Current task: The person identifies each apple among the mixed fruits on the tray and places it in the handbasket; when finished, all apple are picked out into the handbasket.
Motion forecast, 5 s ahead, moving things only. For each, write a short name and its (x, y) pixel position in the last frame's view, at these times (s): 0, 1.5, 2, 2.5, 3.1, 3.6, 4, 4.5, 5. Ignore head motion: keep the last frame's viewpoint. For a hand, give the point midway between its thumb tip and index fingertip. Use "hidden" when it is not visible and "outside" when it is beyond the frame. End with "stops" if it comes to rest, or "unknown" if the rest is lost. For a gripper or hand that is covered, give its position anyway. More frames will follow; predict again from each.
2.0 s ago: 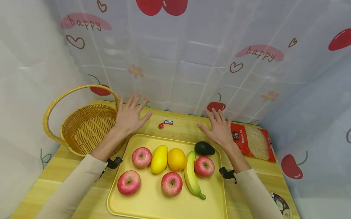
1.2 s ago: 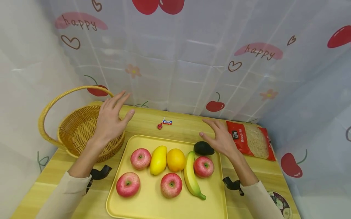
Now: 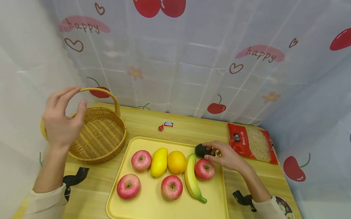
red apple: (205, 170) (205, 170) (204, 170) (205, 170) (205, 170) (205, 170) (205, 170) (206, 166) (202, 161)
left hand: (82, 94) (57, 104) stops
right hand: (205, 152) (205, 167) (204, 168) (203, 169) (203, 169) (203, 170) (202, 170) (203, 165) (200, 161)

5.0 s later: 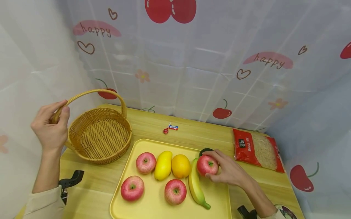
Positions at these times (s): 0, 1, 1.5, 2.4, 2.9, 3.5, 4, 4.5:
red apple: (207, 165) (195, 159) (186, 157) (167, 155) (158, 152) (152, 146) (146, 143) (140, 143)
right hand: (205, 165) (193, 160) (184, 158) (166, 156) (157, 153) (149, 147) (144, 144) (137, 144)

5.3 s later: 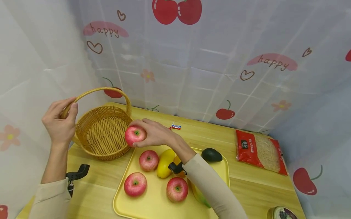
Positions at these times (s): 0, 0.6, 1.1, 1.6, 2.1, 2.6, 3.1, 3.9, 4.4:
red apple: (135, 136) (131, 133) (126, 133) (123, 133) (121, 131) (120, 131) (119, 132) (117, 134) (118, 137)
right hand: (133, 136) (129, 131) (123, 131) (121, 131) (119, 130) (118, 129) (116, 131) (115, 133) (116, 136)

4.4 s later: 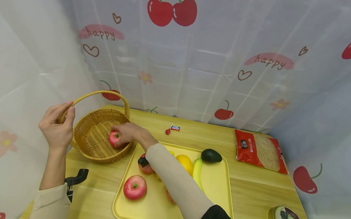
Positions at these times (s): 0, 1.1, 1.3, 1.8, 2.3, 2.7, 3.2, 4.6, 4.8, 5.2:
right hand: (114, 139) (116, 136) (116, 137) (116, 137) (115, 137) (117, 134) (122, 131) (154, 157) (160, 163) (168, 170)

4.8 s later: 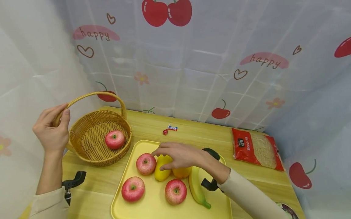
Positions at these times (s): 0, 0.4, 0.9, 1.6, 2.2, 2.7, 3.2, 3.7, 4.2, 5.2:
right hand: (158, 164) (165, 171) (170, 180) (176, 191) (176, 194) (175, 196) (174, 197) (174, 198) stops

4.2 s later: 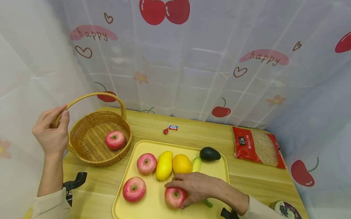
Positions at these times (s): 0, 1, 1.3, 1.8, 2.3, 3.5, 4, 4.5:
red apple: (175, 197) (175, 198) (175, 198) (172, 193) (167, 189) (149, 175) (143, 171) (137, 167)
right hand: (174, 198) (175, 201) (174, 200) (171, 195) (164, 191) (147, 176) (141, 172) (135, 169)

